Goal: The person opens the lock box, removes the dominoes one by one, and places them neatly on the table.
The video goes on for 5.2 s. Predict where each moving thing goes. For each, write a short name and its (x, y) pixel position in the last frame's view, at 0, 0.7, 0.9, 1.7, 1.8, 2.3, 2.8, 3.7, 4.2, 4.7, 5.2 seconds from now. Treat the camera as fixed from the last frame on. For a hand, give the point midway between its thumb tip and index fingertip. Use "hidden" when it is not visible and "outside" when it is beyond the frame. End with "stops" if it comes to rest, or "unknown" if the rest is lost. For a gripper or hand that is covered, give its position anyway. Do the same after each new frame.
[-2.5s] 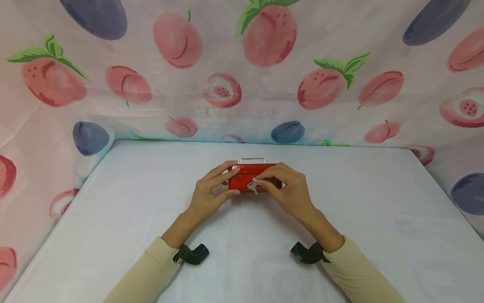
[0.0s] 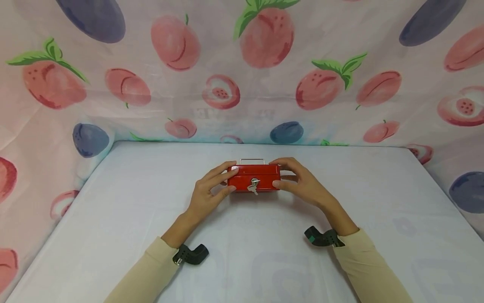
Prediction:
small silver keys: (253, 186) (253, 187) (253, 186) (251, 188) (251, 189) (251, 192) (251, 194) (251, 198) (252, 201) stops
right hand: (273, 173) (274, 173) (274, 174) (272, 174) (272, 175) (273, 176) (272, 179) (270, 183) (269, 186) stops

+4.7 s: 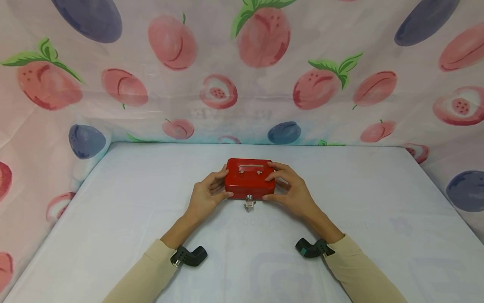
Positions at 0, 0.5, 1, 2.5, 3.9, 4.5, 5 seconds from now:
left hand: (232, 183) (232, 183) (232, 183) (233, 178) (234, 174) stops

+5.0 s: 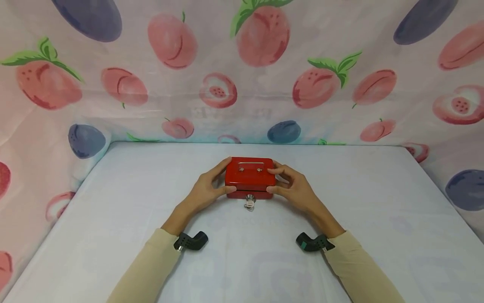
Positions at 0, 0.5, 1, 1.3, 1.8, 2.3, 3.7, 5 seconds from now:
left hand: (235, 172) (235, 171) (234, 169) (234, 168) (234, 165) (233, 161) (233, 162) (229, 162)
right hand: (269, 181) (269, 179) (269, 176) (270, 175) (271, 170) (272, 165) (276, 167) (277, 162)

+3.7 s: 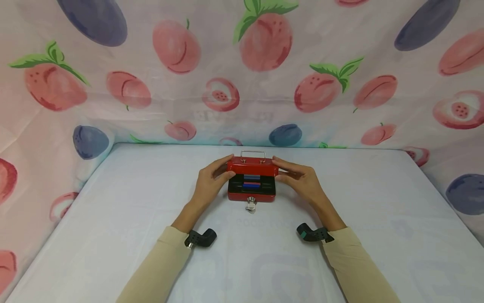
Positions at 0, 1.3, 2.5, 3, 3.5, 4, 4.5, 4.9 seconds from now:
right hand: (277, 170) (278, 165) (280, 155) (285, 156) (284, 157) stops

